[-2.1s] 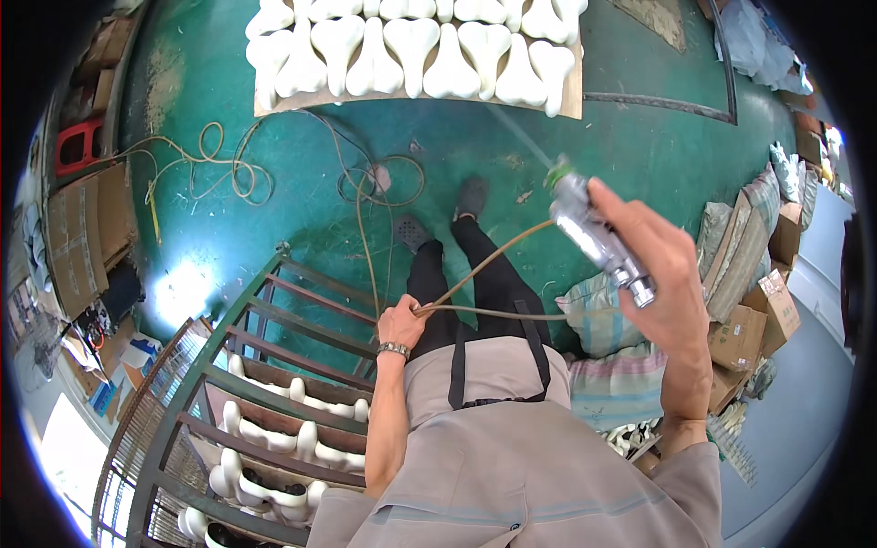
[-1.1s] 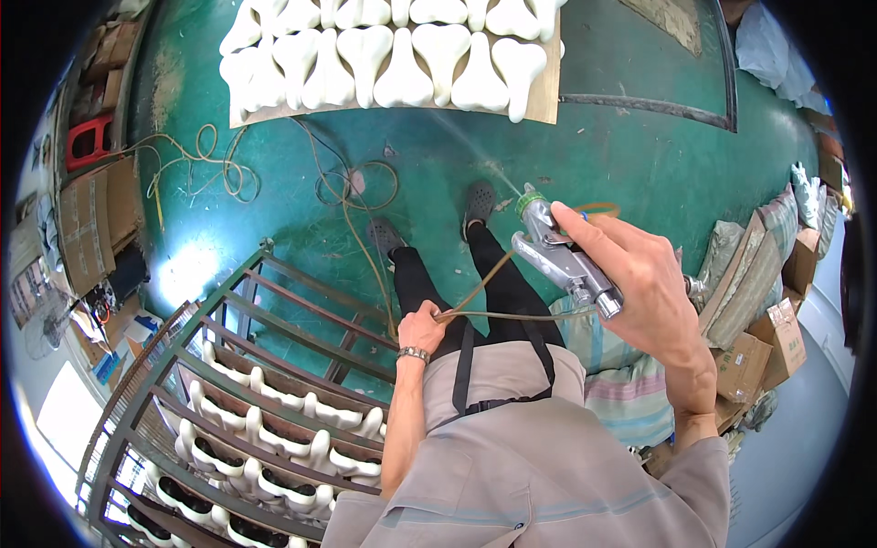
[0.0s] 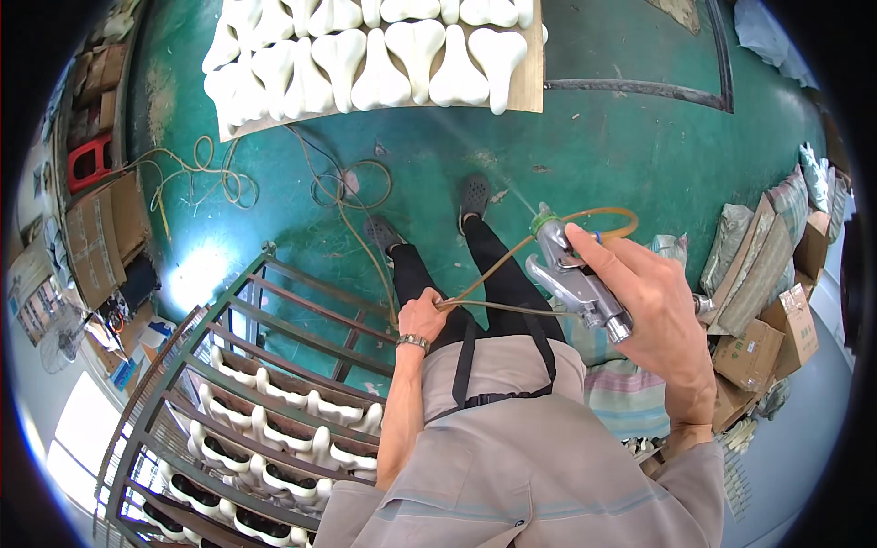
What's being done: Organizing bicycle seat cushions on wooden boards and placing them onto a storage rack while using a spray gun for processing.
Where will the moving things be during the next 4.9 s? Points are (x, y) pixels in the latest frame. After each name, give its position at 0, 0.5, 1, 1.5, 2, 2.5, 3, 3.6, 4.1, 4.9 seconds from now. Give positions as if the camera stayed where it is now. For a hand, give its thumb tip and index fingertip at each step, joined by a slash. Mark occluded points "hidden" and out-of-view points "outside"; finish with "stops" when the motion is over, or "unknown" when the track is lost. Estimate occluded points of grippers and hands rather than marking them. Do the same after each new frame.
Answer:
silver spray gun with green nozzle: (578, 277) (631, 247) (659, 262) (634, 338) (647, 372) (678, 353) (726, 359) (679, 361) (691, 358) hidden
pair of yellowish hoses: (449, 301) (466, 299) (475, 297) (477, 320) (483, 344) (508, 340) (531, 335) (499, 258) (615, 278) (433, 111)
left hand: (453, 301)/(435, 304) (475, 299)/(456, 303) (483, 298)/(463, 302) (484, 327)/(467, 329) (492, 353)/(475, 354) unknown
right hand: (601, 281)/(579, 211) (638, 273)/(636, 203) (658, 284)/(658, 225) (649, 349)/(640, 310) (653, 377)/(657, 352) (683, 351)/(689, 326) (709, 356)/(724, 331) (672, 356)/(664, 354) (648, 312)/(658, 299) (580, 38)/(574, 35)

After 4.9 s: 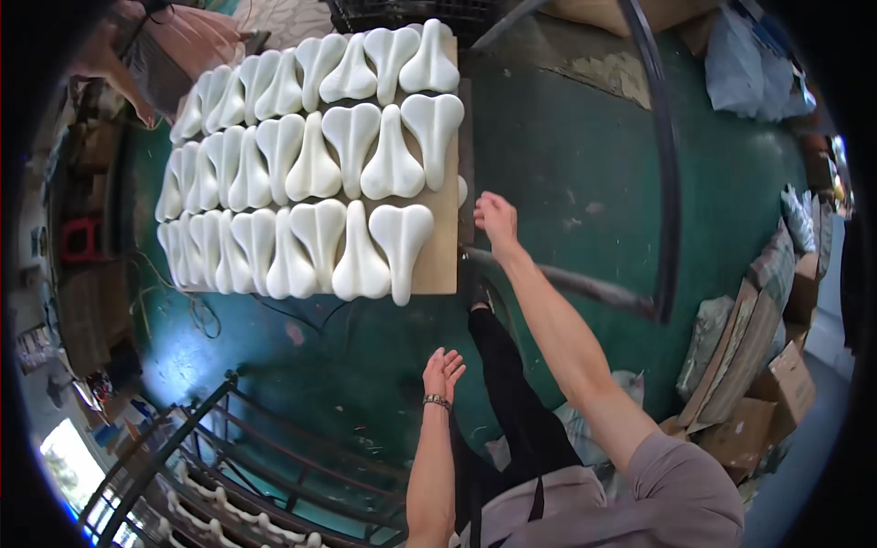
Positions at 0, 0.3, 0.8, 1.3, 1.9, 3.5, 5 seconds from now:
wooden board of white bicycle seat cushions: (308, 162) (312, 172) (304, 179) (251, 219) (250, 382) (337, 460) (333, 484)
left hand: (438, 354)/(443, 350) (446, 292)/(439, 290) (456, 293)/(451, 297) (421, 375)/(430, 369) (454, 485)/(462, 477) (490, 495)/(495, 487) (454, 524)/(456, 508)
right hand: (485, 208)/(481, 201) (463, 138)/(456, 131) (463, 123)/(463, 126) (478, 161)/(468, 158) (439, 283)/(421, 284) (408, 430)/(405, 416) (386, 484)/(383, 478)

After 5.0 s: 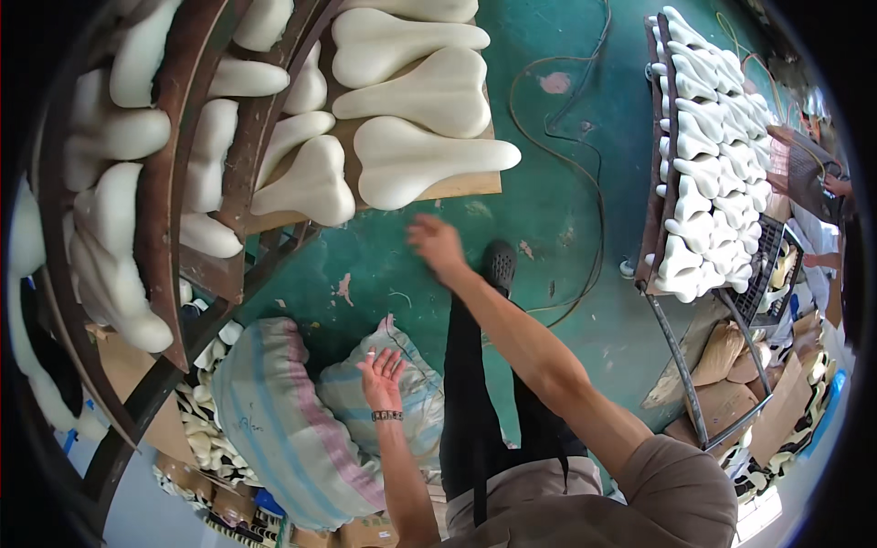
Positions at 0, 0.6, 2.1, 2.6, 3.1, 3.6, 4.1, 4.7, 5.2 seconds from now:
silver spray gun with green nozzle: hidden hidden (423, 472) (407, 460) (455, 492) hidden hidden hidden (779, 438)
pair of yellowish hoses: (598, 233) (598, 233) (598, 233) (598, 233) (598, 233) (656, 390) (591, 131) (566, 45) (571, 133)
wooden board of white bicycle seat cushions: (377, 116) (374, 110) outside stops
left hand: (359, 365)/(375, 348) (372, 366)/(386, 357) (414, 369)/(401, 359) (459, 364)/(437, 344) (505, 363)/(488, 342) (638, 484)/(695, 422) (675, 152)/(675, 134) (648, 56)/(623, 35) (658, 176)/(642, 139)
right hand: (419, 230)/(419, 220) (439, 207)/(440, 205) (437, 409)/(438, 402) (394, 441)/(391, 438) (432, 469)/(428, 469) (684, 522)/(721, 499) unknown

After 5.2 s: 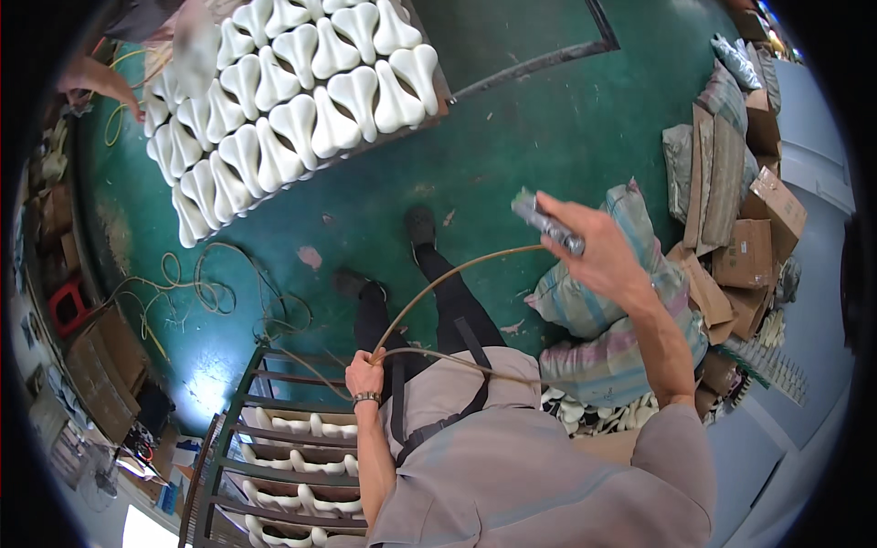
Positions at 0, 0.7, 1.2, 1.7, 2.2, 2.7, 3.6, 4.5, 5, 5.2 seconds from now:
silver spray gun with green nozzle: (548, 223) (580, 143) (591, 171) (570, 170) (562, 211) (523, 213) (451, 216) (419, 267) (331, 297) (301, 286)
pair of yellowish hoses: (380, 352) (409, 325) (418, 321) (420, 320) (423, 324) (424, 329) (410, 335) (406, 341) (375, 342) (366, 351)
left hand: (381, 347)/(369, 360) (421, 318)/(402, 328) (429, 314)/(412, 326) (433, 314)/(415, 325) (435, 317)/(418, 327) (436, 321)/(420, 331) (418, 326)/(406, 337) (414, 333)/(402, 343) (383, 337)/(372, 347) (373, 344)/(363, 353)
right hand: (553, 238)/(544, 192) (585, 164)/(571, 115) (605, 191)/(576, 134) (597, 191)/(557, 132) (589, 225)/(549, 172) (561, 211)/(503, 170) (497, 212)/(425, 174) (467, 262)/(399, 230) (379, 281)/(314, 253) (344, 273)/(274, 248)

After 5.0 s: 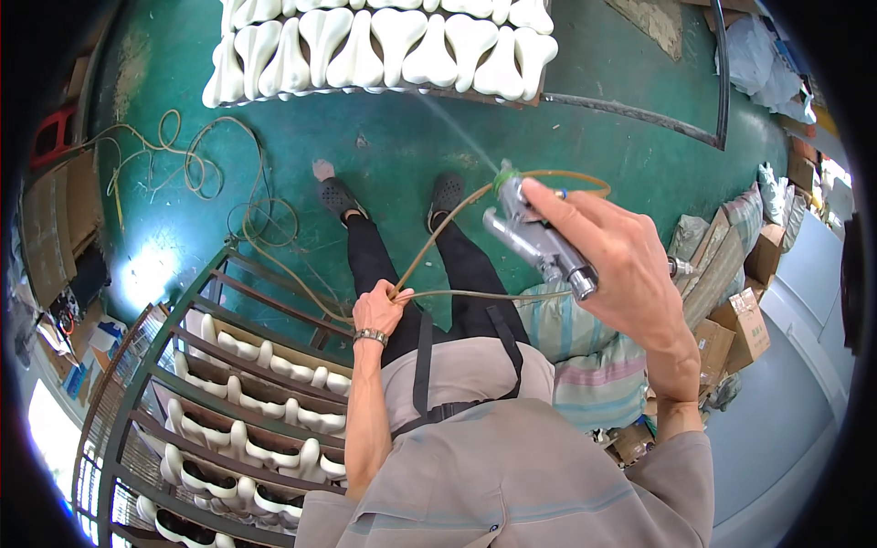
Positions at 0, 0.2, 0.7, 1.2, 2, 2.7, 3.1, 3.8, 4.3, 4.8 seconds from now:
silver spray gun with green nozzle: (540, 236) (510, 205) (424, 165) (384, 204) (303, 251) (239, 169) (187, 195) (178, 246) (129, 212) (102, 195)
pair of yellowish hoses: (397, 292) (382, 298) (365, 295) (320, 292) (324, 301) (285, 290) (275, 290) (273, 295) (250, 289) (232, 281)
left hand: (411, 290)/(391, 296) (396, 293)/(376, 299) (376, 292)/(359, 299) (333, 290)/(318, 293) (334, 298)/(320, 303) (296, 287)/(284, 293) (285, 287)/(276, 293) (282, 291)/(272, 297) (258, 286)/(251, 294) (238, 280)/(232, 288)
right hand: (570, 243)/(538, 176) (546, 215)/(501, 138) (465, 179)/(387, 101) (423, 235)/(337, 141) (343, 251)/(275, 182) (249, 188)/(193, 127) (200, 195)/(148, 151) (181, 247)/(141, 194) (131, 223)/(104, 180) (101, 209)/(79, 170)

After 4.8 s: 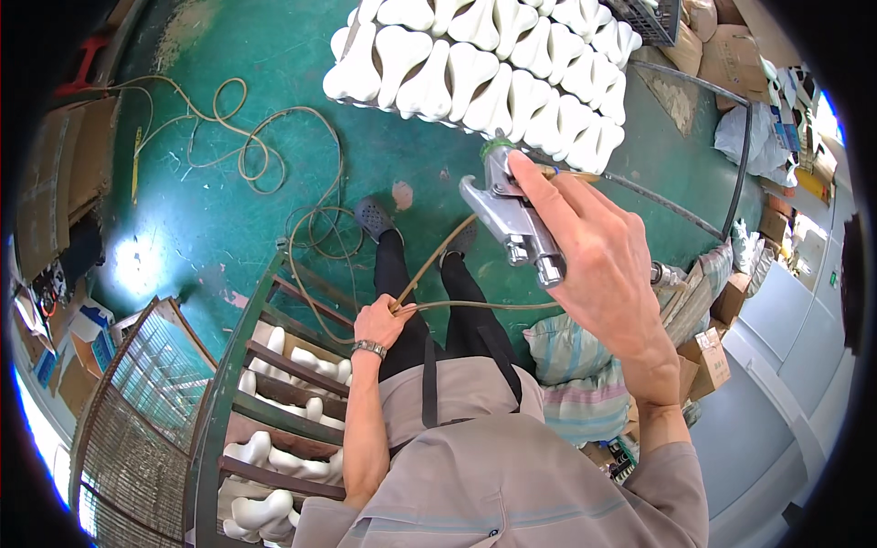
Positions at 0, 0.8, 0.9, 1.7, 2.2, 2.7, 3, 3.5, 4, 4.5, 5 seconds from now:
silver spray gun with green nozzle: (511, 215) (377, 237) (379, 235) (610, 330) (664, 341) (655, 365) (647, 357) (642, 382) (646, 374) hidden hidden
pair of yellowish hoses: (399, 306) (347, 323) (347, 323) (429, 333) (527, 348) (537, 345) (531, 345) (614, 322) (645, 318) (649, 257) (654, 205)
left hand: (413, 306)/(392, 312) (366, 320)/(347, 330) (366, 320)/(347, 330) (441, 330)/(416, 333) (541, 344)/(521, 344) (555, 353)/(546, 349) (561, 358)/(552, 356) (628, 345)/(635, 333) (649, 344)/(662, 330) (552, 351)/(537, 342) (586, 358)/(570, 359)
right hand: (536, 241)/(516, 164) (427, 254)/(368, 177) (427, 258)/(368, 180) (616, 347)/(622, 302) (665, 349)/(672, 327) (653, 374)/(657, 363) (642, 363)/(639, 362) (634, 374)/(633, 378) (642, 334)/(637, 333) (640, 306)/(639, 298) (652, 258)/(647, 251)

